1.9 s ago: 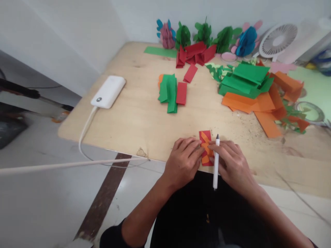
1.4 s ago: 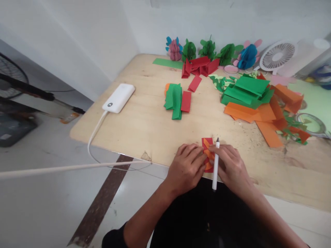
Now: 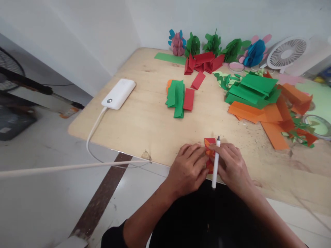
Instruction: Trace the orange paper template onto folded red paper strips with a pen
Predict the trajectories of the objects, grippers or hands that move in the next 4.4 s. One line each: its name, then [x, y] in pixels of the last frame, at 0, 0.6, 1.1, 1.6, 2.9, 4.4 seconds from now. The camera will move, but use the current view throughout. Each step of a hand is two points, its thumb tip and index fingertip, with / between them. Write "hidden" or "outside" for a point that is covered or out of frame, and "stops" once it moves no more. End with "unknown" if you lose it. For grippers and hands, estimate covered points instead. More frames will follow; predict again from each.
left hand: [207, 168]/[211, 157] [208, 168]/[211, 157] [207, 168]/[211, 157] [203, 163]/[208, 153] [203, 170]/[207, 165] [203, 171]/[206, 166]

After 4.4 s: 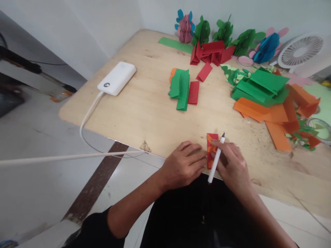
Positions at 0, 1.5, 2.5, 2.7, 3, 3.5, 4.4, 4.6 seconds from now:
left hand: [204, 166]/[208, 162] [205, 167]/[209, 161] [206, 167]/[209, 162] [205, 167]/[209, 162] [206, 167]/[209, 162] [204, 166]/[207, 163] [202, 165]/[201, 167] [202, 165]/[201, 167]

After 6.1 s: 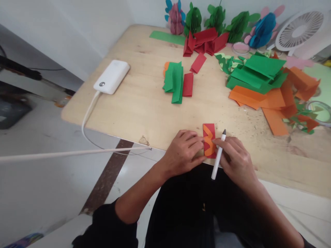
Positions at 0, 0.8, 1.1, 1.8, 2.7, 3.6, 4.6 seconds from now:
left hand: [208, 156]/[203, 151] [206, 155]/[201, 152] [207, 156]/[202, 151] [204, 151]/[201, 152] [206, 155]/[202, 152] [206, 155]/[202, 151] [209, 155]/[207, 144]
right hand: [222, 150]/[212, 143] [221, 150]/[212, 143] [218, 149]/[211, 143] [218, 149]/[211, 142] [216, 149]/[210, 141] [214, 149]/[210, 141] [217, 151]/[210, 142]

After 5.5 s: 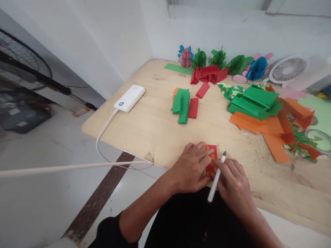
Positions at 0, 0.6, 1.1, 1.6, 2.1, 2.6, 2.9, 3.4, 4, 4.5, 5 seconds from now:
left hand: [211, 177]/[212, 163] [203, 157]/[208, 151] [204, 146]/[207, 148] [205, 146]/[205, 148] [206, 154]/[207, 151] [209, 170]/[210, 156] [209, 170]/[211, 159] [207, 166]/[210, 159] [204, 145]/[208, 146] [205, 145]/[205, 147] [205, 145]/[205, 147]

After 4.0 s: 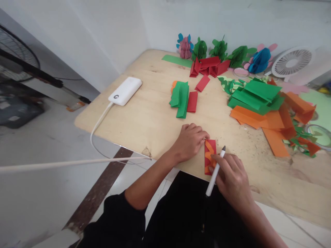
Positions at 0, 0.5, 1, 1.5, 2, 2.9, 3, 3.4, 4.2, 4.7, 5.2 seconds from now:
left hand: [203, 140]/[208, 141] [204, 140]/[204, 142] [204, 140]/[204, 142] [204, 140]/[204, 142] [204, 140]/[204, 142] [208, 141]/[205, 144] [208, 142]/[206, 143] [208, 142]/[204, 146] [208, 156]/[209, 148] [207, 160]/[210, 150] [206, 163]/[210, 151]

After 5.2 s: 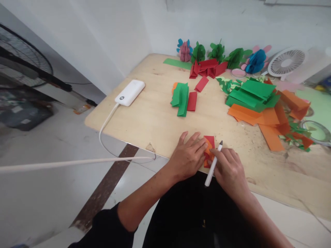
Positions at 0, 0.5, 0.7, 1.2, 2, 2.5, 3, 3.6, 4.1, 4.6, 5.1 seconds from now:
white pen: [214, 164] [214, 164] [214, 164] [214, 163] [230, 137] [228, 138] [229, 142] [234, 150] [235, 155] [238, 160] [238, 163]
left hand: [205, 156]/[209, 146] [203, 163]/[206, 151] [204, 165]/[206, 152] [206, 162]/[206, 152] [204, 159]/[205, 154] [204, 159]/[205, 154] [204, 159]/[206, 153] [204, 160]/[206, 154] [204, 159]/[209, 151] stops
right hand: [218, 162]/[209, 152] [217, 161]/[210, 152] [216, 161]/[209, 152] [215, 160]/[209, 152] [210, 133]/[210, 135] [209, 135]/[209, 136] [209, 137]/[208, 138] [214, 142]/[213, 144] [215, 146]/[215, 147] [218, 149]/[217, 150] [218, 152]/[217, 153]

